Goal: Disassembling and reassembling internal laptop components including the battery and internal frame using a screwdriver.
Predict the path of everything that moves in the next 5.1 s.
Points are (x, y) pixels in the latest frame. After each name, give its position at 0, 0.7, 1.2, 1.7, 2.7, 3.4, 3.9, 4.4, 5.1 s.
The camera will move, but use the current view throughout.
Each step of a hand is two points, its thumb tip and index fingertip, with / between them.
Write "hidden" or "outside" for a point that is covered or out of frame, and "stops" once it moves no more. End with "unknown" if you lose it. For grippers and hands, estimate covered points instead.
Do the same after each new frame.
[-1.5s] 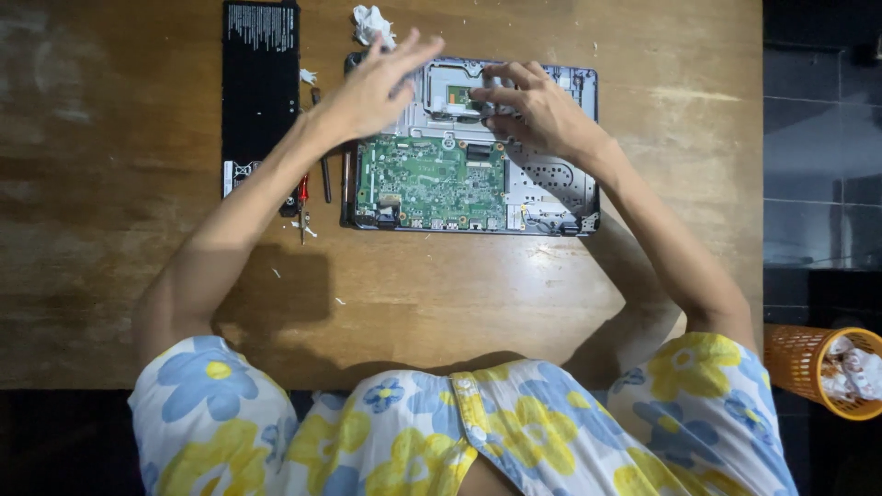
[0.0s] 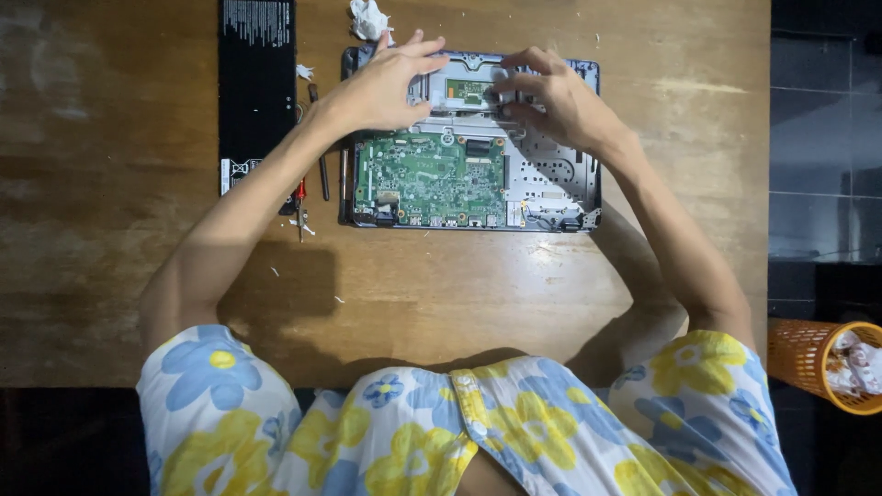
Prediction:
left hand: (422, 105)/(449, 55) (437, 115)/(456, 77) (438, 96)/(437, 92) (435, 97)/(453, 59) (432, 105)/(434, 103) (439, 113)/(444, 86) (435, 116)/(445, 77) (440, 113)/(440, 48) (433, 116)/(445, 48)
right hand: (507, 110)/(495, 89) (508, 106)/(511, 104) (509, 103)/(512, 100) (516, 93)/(517, 98) (508, 105)/(508, 98) (502, 107)/(503, 92) (513, 110)/(507, 91) (508, 110)/(491, 63) (513, 113)/(485, 59)

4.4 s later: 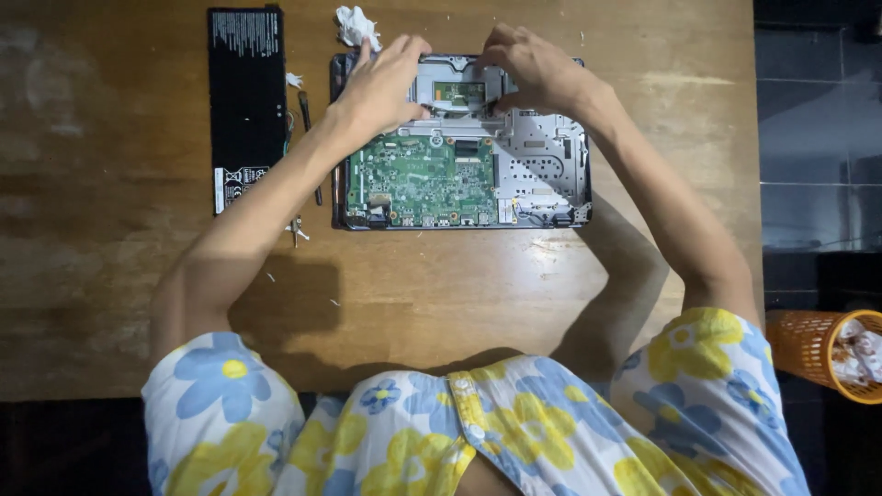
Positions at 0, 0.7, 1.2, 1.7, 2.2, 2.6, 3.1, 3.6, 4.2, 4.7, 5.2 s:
red-handled screwdriver: (295, 229) (295, 229) (295, 229) (295, 229) (295, 229) (295, 229) (295, 229) (295, 229) (295, 229) (265, 214) (233, 190)
left hand: (428, 119)/(426, 56) (422, 122)/(430, 56) (424, 121)/(428, 55) (425, 121)/(436, 46) (433, 110)/(435, 86) (428, 105)/(433, 110) (433, 111)/(438, 62) (434, 113)/(438, 50) (278, 110)/(286, 117) (311, 184)/(282, 169) (301, 151)/(295, 150)
right hand: (496, 113)/(476, 68) (501, 116)/(470, 65) (489, 123)/(469, 61) (481, 120)/(465, 66) (475, 116)/(472, 101) (474, 119)/(480, 104) (478, 114)/(474, 90) (477, 111)/(475, 94) (503, 141)/(492, 117) (519, 188)/(506, 173) (523, 186)/(511, 175)

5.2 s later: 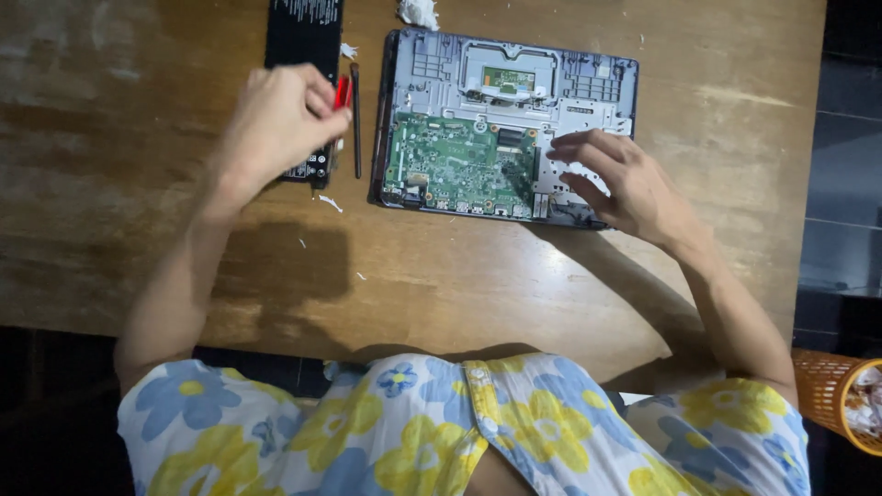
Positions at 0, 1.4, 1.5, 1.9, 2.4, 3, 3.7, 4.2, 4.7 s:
red-handled screwdriver: (339, 110) (543, 119) (541, 118) (541, 124) (543, 120) (533, 120) (532, 119) (550, 118) (547, 110)
left hand: (349, 119)/(343, 117) (502, 147)/(508, 117) (502, 143)/(507, 116) (500, 135)/(503, 105) (509, 131)/(512, 111) (505, 109)/(504, 105) (505, 121)/(502, 115) (486, 89)/(475, 79) (480, 102)/(477, 94)
right hand: (567, 178)/(556, 166) (556, 108)/(550, 107) (555, 111)/(549, 108) (548, 130)/(551, 119) (553, 112)/(556, 119) (537, 122)/(543, 123) (538, 115)/(545, 122) (561, 110)/(562, 121) (561, 110)/(563, 117)

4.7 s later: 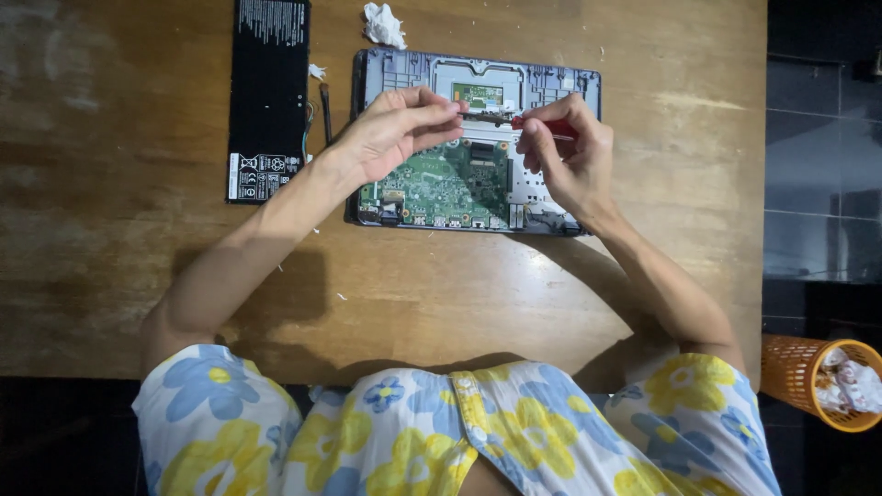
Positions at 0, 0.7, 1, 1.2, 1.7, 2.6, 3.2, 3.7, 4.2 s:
red-handled screwdriver: (517, 121) (520, 118) (520, 116) (520, 115) (522, 111) (515, 124) (511, 130) (504, 129) (499, 130)
left hand: (451, 115)/(448, 107) (453, 111)/(457, 103) (452, 112)/(459, 104) (451, 109)/(456, 103) (451, 110)/(450, 99) (450, 102)/(444, 100) (450, 104)/(441, 103) (465, 104)/(440, 91) (465, 96)/(453, 71)
right hand: (529, 121)/(532, 128) (533, 116)/(535, 123) (533, 115)/(537, 123) (533, 114)/(536, 122) (537, 110)/(543, 121) (519, 134)/(520, 122) (520, 139)/(517, 142) (513, 145)/(518, 142) (505, 142)/(511, 138)

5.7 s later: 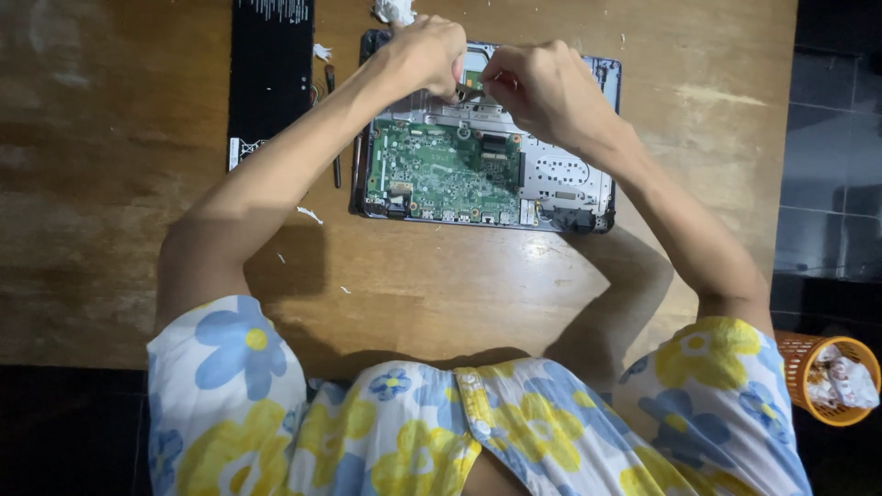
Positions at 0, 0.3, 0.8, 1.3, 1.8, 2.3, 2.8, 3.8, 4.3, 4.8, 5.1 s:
red-handled screwdriver: (488, 87) (482, 88) (473, 83) (464, 85) (469, 67) (461, 61) (471, 69) (490, 85) (498, 87) (555, 109) (557, 115)
left hand: (458, 103)/(450, 91) (459, 104)/(453, 89) (453, 95)/(451, 87) (459, 70)/(459, 64) (459, 104)/(461, 77) (486, 80)/(478, 65) (467, 97)/(462, 74) (447, 105)/(483, 51) (441, 100)/(481, 34) (478, 114)/(496, 96) (489, 116)/(498, 103)
right hand: (499, 81)/(492, 87) (496, 76)/(494, 88) (481, 79)/(475, 84) (474, 61)/(458, 74) (474, 55)/(497, 80) (467, 60)/(489, 77) (469, 86)/(446, 70) (490, 81)/(489, 83) (497, 85)/(502, 90) (563, 116)/(553, 106) (565, 123)/(553, 114)

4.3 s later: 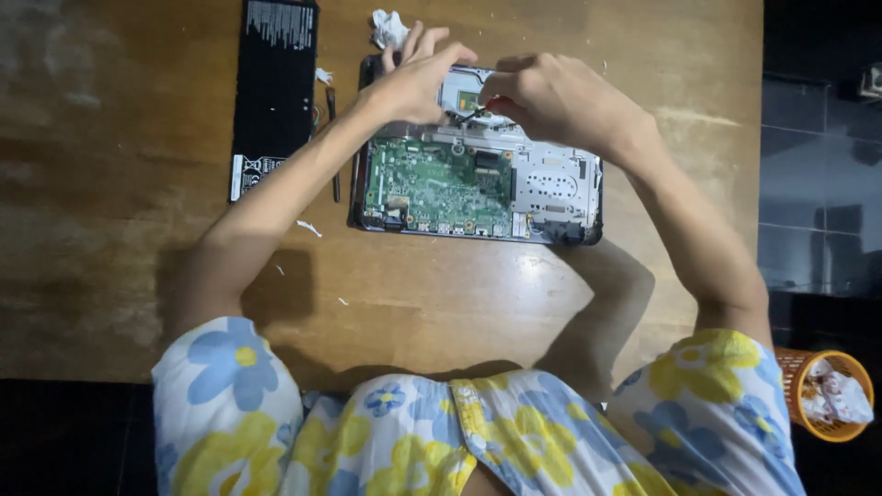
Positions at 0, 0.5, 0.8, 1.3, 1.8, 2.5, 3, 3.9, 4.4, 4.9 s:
red-handled screwdriver: (489, 106) (543, 126) (545, 132) (547, 135) (547, 135) (540, 135) (541, 131) (510, 121) (492, 115) (485, 113)
left hand: (436, 120)/(473, 59) (471, 131)/(488, 114) (482, 133)/(490, 121) (486, 123)/(488, 113) (488, 126)/(489, 114) (489, 129)/(489, 116) (481, 122)/(486, 109) (448, 118)/(448, 113) stops
right hand: (489, 105)/(493, 109) (551, 132)/(540, 123) (552, 138)/(541, 129) (553, 139)/(541, 129) (554, 139)/(541, 128) (551, 143)/(537, 132) (552, 139)/(540, 130) (516, 119)/(509, 119) (501, 109)/(498, 116) (481, 105)/(490, 113)

